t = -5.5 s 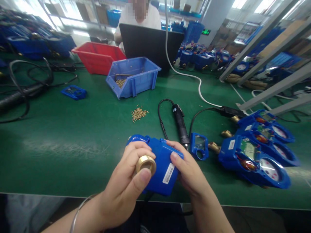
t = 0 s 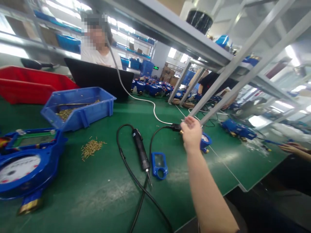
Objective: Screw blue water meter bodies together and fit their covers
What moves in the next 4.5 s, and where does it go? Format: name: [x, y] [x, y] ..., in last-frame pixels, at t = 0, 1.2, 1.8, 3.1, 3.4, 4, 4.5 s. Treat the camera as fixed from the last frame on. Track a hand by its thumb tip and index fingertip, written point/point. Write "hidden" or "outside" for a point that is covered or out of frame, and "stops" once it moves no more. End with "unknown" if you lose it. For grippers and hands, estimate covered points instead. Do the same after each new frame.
blue water meter with lit display: [202, 139] [166, 160] [100, 205] [99, 205] [98, 206] [102, 198] [102, 198]
right hand: [180, 122]/[185, 117] [172, 158]/[171, 150] [105, 199]/[119, 173] [147, 155]/[148, 153] [163, 160]/[169, 155] [161, 155]/[165, 158] [162, 155]/[165, 158]

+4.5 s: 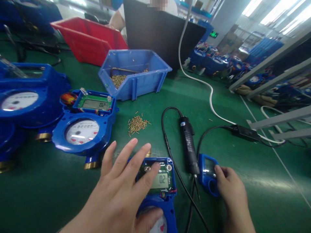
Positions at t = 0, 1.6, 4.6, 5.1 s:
blue meter cover with window: [209, 174] [231, 211] hidden hidden
left hand: [156, 201]/[159, 167] [117, 219]/outside unknown
right hand: [216, 166]/[216, 169] [213, 191]/[212, 183] unknown

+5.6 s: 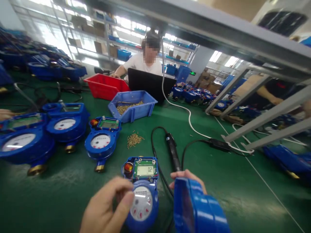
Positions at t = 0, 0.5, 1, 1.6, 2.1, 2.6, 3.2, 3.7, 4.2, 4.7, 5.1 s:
blue water meter with lit display: [141, 191] [140, 194] [140, 193] [139, 194] [141, 192] [140, 193] [146, 187] [142, 190] [141, 184] stops
blue meter cover with window: [197, 208] [142, 164] [142, 167] [138, 168] [141, 168] [140, 168] [144, 217] [139, 225] hidden hidden hidden
left hand: [126, 180]/[125, 175] [136, 183]/[134, 157] [134, 187]/[133, 156] [136, 172]/[133, 157] [138, 172]/[134, 157] [137, 171]/[134, 159] [129, 190]/[136, 171] [126, 179]/[138, 182] [125, 172]/[139, 171] [127, 174]/[139, 172] [128, 171]/[142, 170]
right hand: [170, 210]/[175, 174] [141, 179]/[144, 152] [142, 179]/[142, 154] [138, 185]/[139, 157] [149, 151]/[142, 158] [148, 152]/[142, 158] [161, 197]/[154, 169] [160, 209]/[153, 187] [152, 212]/[149, 206] [143, 220]/[138, 217] [143, 217]/[138, 215]

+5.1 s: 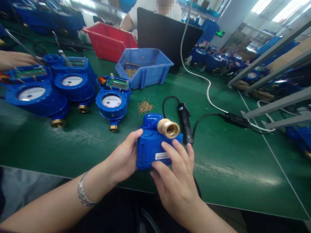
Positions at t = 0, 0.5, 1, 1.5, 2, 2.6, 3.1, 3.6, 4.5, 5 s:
blue water meter with lit display: [157, 143] [157, 143] [156, 150] [153, 148] [154, 153] [149, 151] [144, 148] [136, 140] stops
left hand: [144, 131]/[157, 133] [142, 132]/[156, 134] [144, 143]/[153, 143] [142, 140]/[151, 143] [147, 155]/[154, 148] [144, 153]/[148, 145] [140, 150]/[146, 140] [128, 140]/[134, 139] stops
right hand: [160, 168]/[155, 166] [155, 178]/[147, 171] [162, 176]/[173, 138] [161, 166]/[165, 150] [179, 159]/[166, 154] [154, 157]/[152, 157] [149, 154]/[138, 151] [152, 105]/[154, 105] [151, 135]/[151, 137] [157, 107]/[156, 107]

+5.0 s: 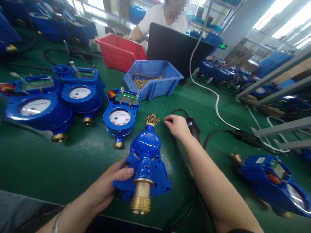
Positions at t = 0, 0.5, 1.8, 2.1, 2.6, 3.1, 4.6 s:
blue water meter with lit display: [144, 167] [144, 166] [161, 172] [162, 171] stops
black electric screwdriver: [193, 129] [193, 129] [232, 131] outside [243, 134] [228, 136] [298, 209]
left hand: [136, 168]/[142, 163] [136, 169]/[142, 161] [156, 174]/[159, 166] [157, 173]/[161, 166] [160, 173]/[160, 162] [160, 174]/[157, 161] [160, 175]/[161, 167]
right hand: [165, 122]/[164, 122] [165, 123]/[164, 124] [222, 129]/[228, 116] [297, 152]/outside [200, 142]/[210, 129] [200, 144]/[209, 133] [308, 191]/outside

